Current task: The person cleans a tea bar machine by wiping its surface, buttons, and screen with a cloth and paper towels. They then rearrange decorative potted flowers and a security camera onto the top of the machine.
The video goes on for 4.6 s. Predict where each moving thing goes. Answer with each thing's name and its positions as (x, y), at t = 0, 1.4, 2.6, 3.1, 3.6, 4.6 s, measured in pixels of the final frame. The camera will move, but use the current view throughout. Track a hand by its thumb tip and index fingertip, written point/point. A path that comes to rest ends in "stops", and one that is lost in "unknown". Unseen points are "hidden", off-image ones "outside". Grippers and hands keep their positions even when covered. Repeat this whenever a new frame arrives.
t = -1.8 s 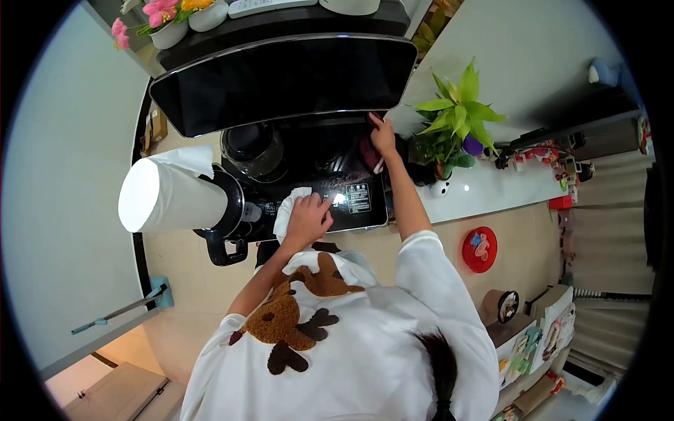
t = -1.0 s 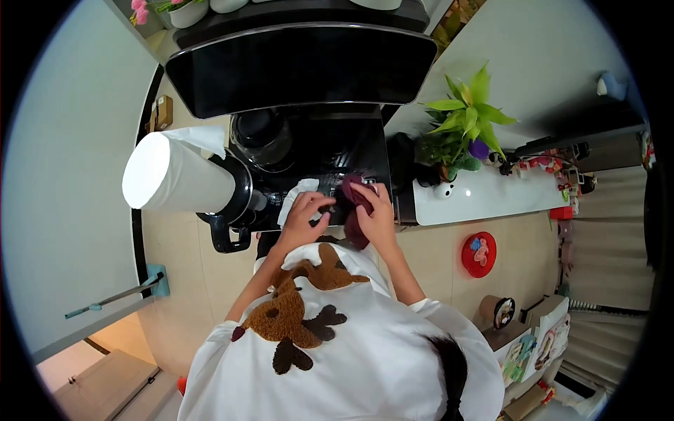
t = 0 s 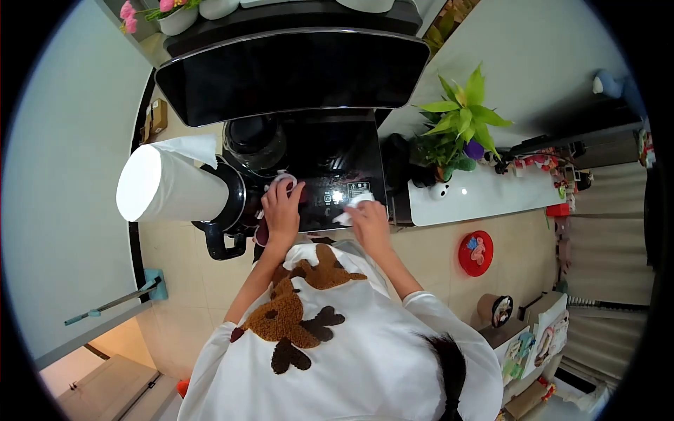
crumpled white paper towel: (355, 207) (359, 185) (357, 202) (337, 163) stops
left hand: (290, 203)/(301, 184) (308, 205)/(310, 193) stops
right hand: (353, 223)/(347, 214) (348, 195)/(348, 190) (349, 210)/(351, 210) (339, 165)/(341, 160) (330, 177)/(329, 173) (332, 175)/(334, 173)

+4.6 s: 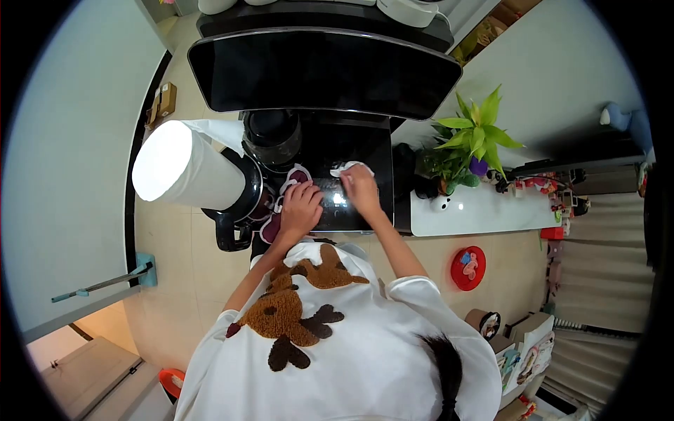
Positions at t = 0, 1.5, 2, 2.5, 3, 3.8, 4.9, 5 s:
crumpled white paper towel: (349, 169) (319, 134) (359, 139) (355, 172) (363, 167) (372, 153) (387, 133) (388, 128)
right hand: (344, 177)/(346, 175) (322, 139)/(319, 137) (363, 145)/(356, 143) (355, 180)/(356, 174) (361, 176)/(365, 168) (373, 160)/(375, 158) (389, 117)/(394, 119) (393, 110)/(400, 110)

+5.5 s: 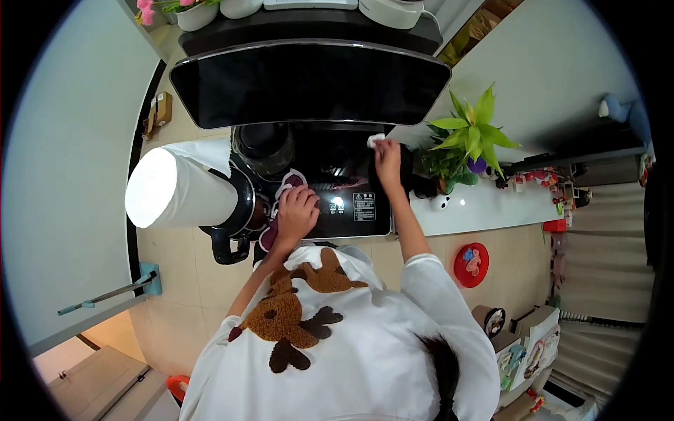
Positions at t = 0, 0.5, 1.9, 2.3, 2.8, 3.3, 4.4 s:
crumpled white paper towel: (376, 141) (373, 184) (386, 180) (387, 206) (330, 225) (361, 229) (332, 183)
right hand: (377, 149)/(376, 143) (377, 196)/(373, 189) (386, 186)/(386, 183) (387, 210)/(388, 208) (334, 235)/(330, 230) (364, 237)/(360, 232) (338, 187)/(336, 184)

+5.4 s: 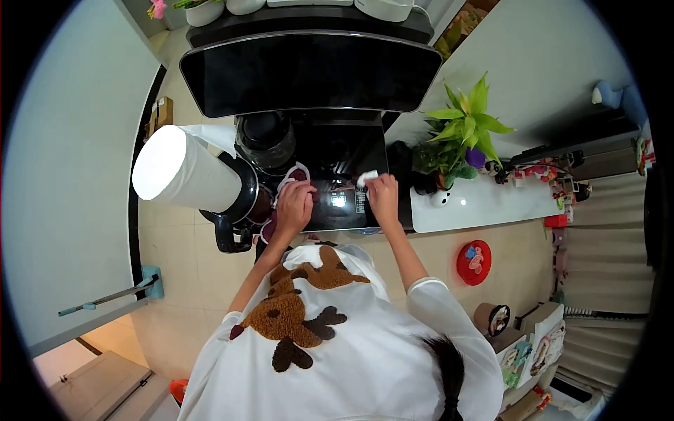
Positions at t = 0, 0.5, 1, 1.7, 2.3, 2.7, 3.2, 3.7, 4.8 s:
crumpled white paper towel: (368, 179) (316, 162) (325, 122) (372, 172) (377, 185) stops
white paper towel roll: (185, 171) (185, 171) (185, 171) (185, 171) (185, 171) (193, 149) (391, 211) (334, 231) (401, 238)
black electric kettle: (239, 196) (239, 196) (239, 196) (239, 196) (239, 196) (232, 200) (216, 203) (169, 240) (317, 162)
left hand: (309, 195)/(312, 189) (310, 195)/(312, 190) (310, 196)/(312, 191) (310, 196)/(312, 191) (262, 275)/(262, 269) (242, 238)/(232, 236) (208, 246)/(210, 245) (151, 313)/(145, 298) (291, 195)/(289, 192)
right hand: (369, 187)/(367, 184) (321, 172)/(320, 168) (334, 125)/(332, 125) (376, 174)/(376, 170) (228, 204)/(230, 134) (182, 195)/(190, 100) (399, 190)/(411, 163) (332, 202)/(323, 202) (431, 228)/(405, 208)

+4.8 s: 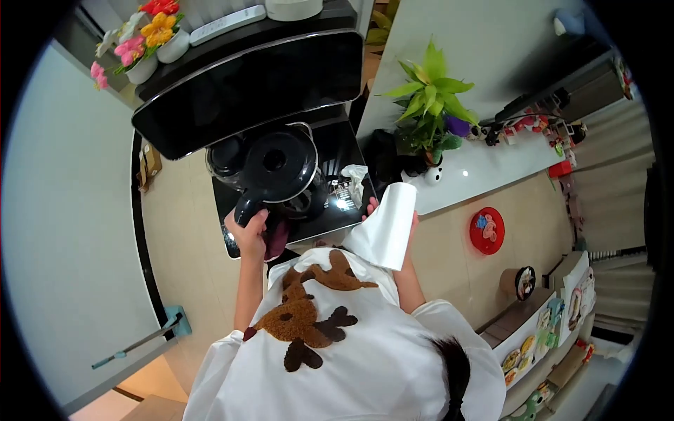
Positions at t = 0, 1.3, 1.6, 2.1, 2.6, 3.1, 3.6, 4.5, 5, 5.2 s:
maroon cloth with white trim: (277, 234) (277, 234) (277, 234) (277, 234) (277, 234) (277, 234) (265, 224) (268, 216) stops
white paper towel roll: (392, 226) (383, 210) (385, 200) (374, 218) (337, 225) (224, 244) (194, 268) (164, 322) (180, 330) (183, 327)
black electric kettle: (282, 174) (308, 132) (308, 131) (308, 130) (309, 136) stops
left hand: (262, 212)/(260, 210) (330, 168)/(322, 168) (340, 173)/(332, 163) (367, 146)/(348, 138) (325, 231)/(320, 206) (199, 248)/(213, 234) (162, 274)/(178, 250) (153, 302)/(175, 320) (214, 269)/(217, 272) (224, 262)/(227, 259)
right hand: (418, 210)/(387, 195) (405, 190)/(377, 175) (402, 179)/(374, 169) (376, 202)/(367, 193) (326, 214)/(335, 192) (328, 194)/(325, 187) (264, 216)/(272, 197) (265, 241)/(258, 221) (259, 152)/(251, 128) (263, 139)/(256, 122)

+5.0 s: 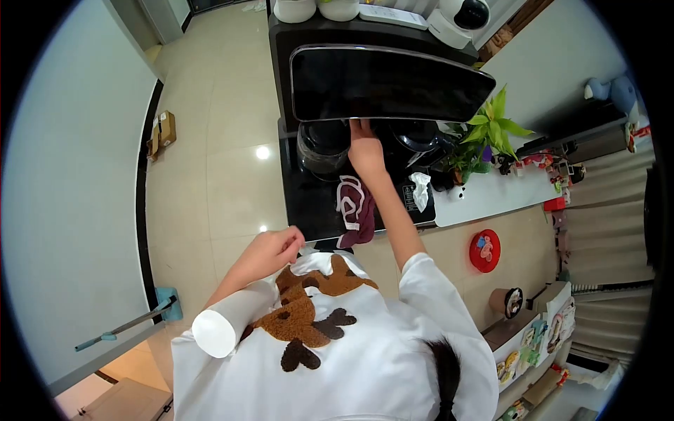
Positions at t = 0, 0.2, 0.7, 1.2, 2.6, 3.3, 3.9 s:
crumpled white paper towel: (420, 191) (420, 191) (420, 191) (420, 191) (321, 139) (291, 180) (300, 220)
white paper towel roll: (232, 319) (237, 317) (240, 316) (238, 311) (233, 345) (233, 341) (235, 347)
glass teapot with black lid: (322, 146) (324, 144) (306, 155) (304, 166) (231, 194) (229, 190) (221, 203)
left hand: (302, 249)/(300, 253) (319, 243)/(320, 240) (327, 242)/(325, 213) (318, 218)/(317, 205) (247, 234)/(250, 233) (242, 231)/(246, 227) (236, 242)/(240, 236)
right hand: (355, 140)/(354, 115) (355, 129)/(350, 111) (323, 177)/(338, 151) (322, 215)/(325, 203) (326, 143)/(327, 142) (300, 180)/(298, 178) (306, 219)/(305, 219)

